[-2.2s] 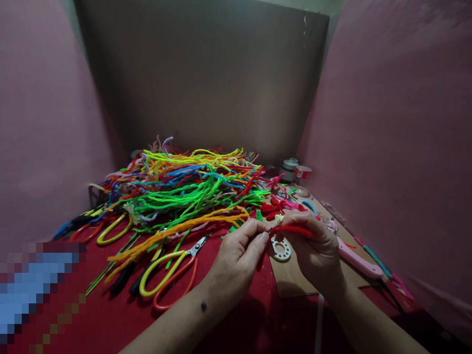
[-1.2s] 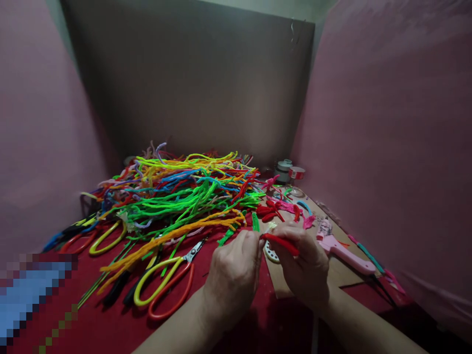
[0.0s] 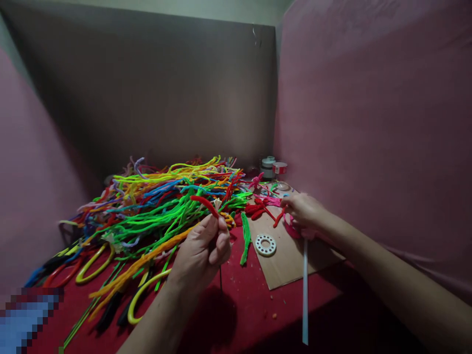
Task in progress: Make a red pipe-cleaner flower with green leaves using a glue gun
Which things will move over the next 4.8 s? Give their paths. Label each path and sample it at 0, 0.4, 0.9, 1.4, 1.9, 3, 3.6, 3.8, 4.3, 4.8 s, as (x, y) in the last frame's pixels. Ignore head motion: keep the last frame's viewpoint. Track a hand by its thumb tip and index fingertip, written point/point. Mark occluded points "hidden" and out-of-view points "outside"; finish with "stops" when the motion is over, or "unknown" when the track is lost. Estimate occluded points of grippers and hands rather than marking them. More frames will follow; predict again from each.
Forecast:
red pipe-cleaner flower on a stem: (216, 211) (217, 211) (219, 211) (223, 212) (240, 224) (239, 225) (242, 228) (242, 228) (248, 233) (256, 239)
red pipe-cleaner petal: (280, 217) (280, 215) (271, 199) (255, 213) (260, 232) (253, 215) (258, 218) (262, 218) (270, 227) (270, 228)
pink glue gun: (308, 234) (308, 234) (308, 234) (308, 234) (308, 234) (314, 226) (298, 275) (299, 278) (324, 274) (321, 270)
left hand: (220, 215)/(226, 226) (222, 216)/(227, 228) (222, 216)/(230, 228) (227, 219)/(234, 228) (240, 234)/(246, 250) (243, 236)/(252, 233) (243, 241)/(251, 241) (244, 239)/(255, 234) (249, 244)/(261, 235) (253, 248)/(259, 260)
right hand: (289, 208)/(282, 209) (282, 203)/(282, 206) (271, 197)/(272, 196) (256, 215)/(259, 212) (259, 229)/(264, 228) (321, 230)/(316, 212) (314, 288)/(302, 259) (318, 290)/(305, 260) (334, 288)/(320, 258) (333, 286)/(319, 257)

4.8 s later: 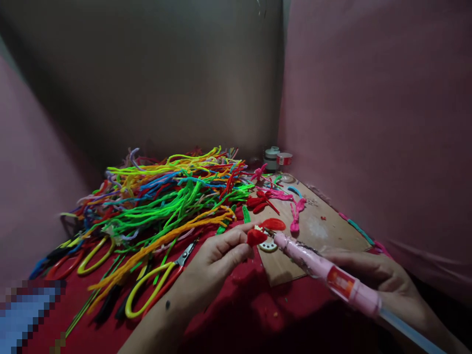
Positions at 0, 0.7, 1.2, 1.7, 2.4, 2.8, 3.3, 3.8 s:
red pipe-cleaner flower on a stem: (256, 236) (271, 258) (274, 262) (274, 263) (275, 265) stops
red pipe-cleaner petal: (271, 224) (272, 228) (274, 229) (273, 232) stops
pink glue gun: (328, 272) (331, 278) (334, 279) (338, 280) (335, 275) (338, 276) (335, 276) (338, 272)
left hand: (252, 246)/(259, 260) (256, 262)/(264, 269) (255, 265)/(264, 270) (253, 265)/(263, 269) (255, 264)/(265, 271) (255, 265)/(264, 272) (255, 264)/(268, 270) (255, 264)/(266, 274)
right hand: (341, 290)/(325, 257) (344, 298)/(326, 262) (345, 298)/(327, 264) (354, 297)/(329, 261) (348, 289)/(328, 259) (346, 289)/(331, 260) (345, 292)/(329, 260) (352, 287)/(332, 257)

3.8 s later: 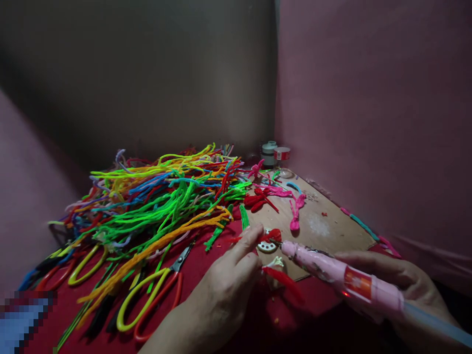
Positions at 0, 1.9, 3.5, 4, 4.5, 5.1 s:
pink glue gun: (344, 276) hidden hidden (344, 255) stops

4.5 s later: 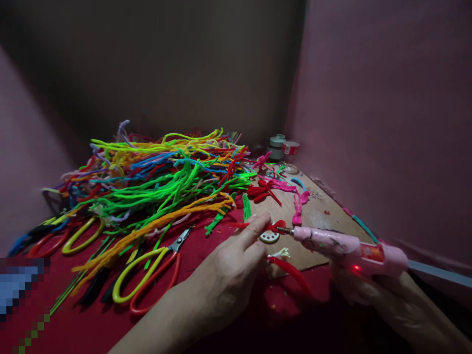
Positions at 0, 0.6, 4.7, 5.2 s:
right hand: (347, 273)/(337, 274) (345, 269)/(317, 247) (347, 277)/(325, 251) (349, 278)/(347, 276)

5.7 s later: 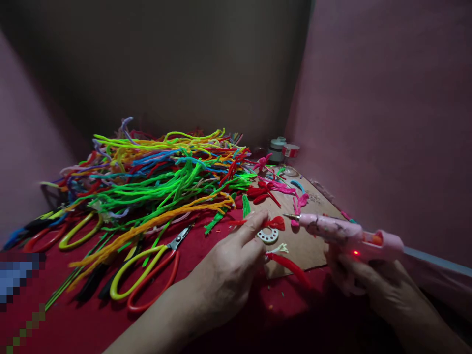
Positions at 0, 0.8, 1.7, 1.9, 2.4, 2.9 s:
red pipe-cleaner flower on a stem: (282, 260) (276, 248) (223, 211) (238, 225) (183, 189) (177, 192)
red pipe-cleaner petal: (274, 223) (270, 222) (252, 210) (255, 217) (218, 182) (210, 180)
pink glue gun: (353, 240) (303, 198) (279, 177) (273, 182) (276, 170) (264, 192)
left hand: (252, 258)/(269, 265) (257, 247)/(267, 257) (233, 217)/(236, 205) (228, 221)/(241, 218) (214, 192)/(213, 201) (208, 191)/(207, 196)
right hand: (337, 248)/(331, 252) (295, 201)/(276, 197) (271, 186)/(264, 190) (266, 191)/(260, 196) (267, 176)/(260, 193) (250, 203)/(241, 206)

